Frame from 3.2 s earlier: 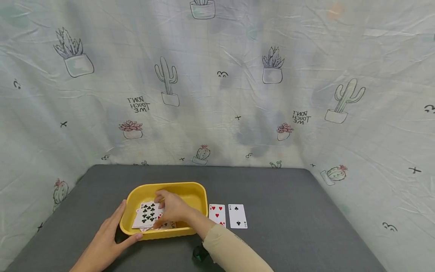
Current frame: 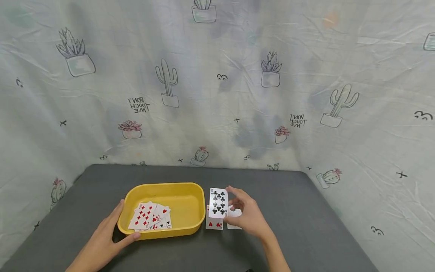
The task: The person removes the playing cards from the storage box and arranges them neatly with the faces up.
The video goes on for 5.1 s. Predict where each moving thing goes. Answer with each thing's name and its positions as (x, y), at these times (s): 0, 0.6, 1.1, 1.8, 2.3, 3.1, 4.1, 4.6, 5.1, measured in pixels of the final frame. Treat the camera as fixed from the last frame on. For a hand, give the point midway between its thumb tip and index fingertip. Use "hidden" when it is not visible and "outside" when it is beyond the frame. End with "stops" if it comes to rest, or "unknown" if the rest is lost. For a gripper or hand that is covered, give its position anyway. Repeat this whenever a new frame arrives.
ten of clubs playing card: (219, 203) (247, 209) (254, 216) stops
right hand: (222, 205) (251, 211) (259, 217) (259, 217) (259, 217) (257, 218) (254, 203) (173, 212) (145, 217)

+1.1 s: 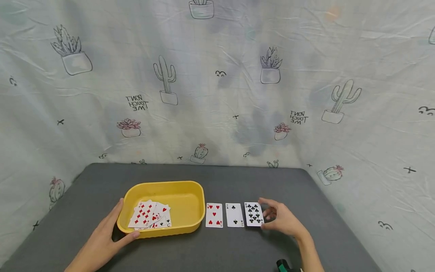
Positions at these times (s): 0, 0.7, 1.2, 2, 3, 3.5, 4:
right hand: (259, 215) (259, 215) (259, 215) (258, 216) (254, 202) (173, 211) (145, 216)

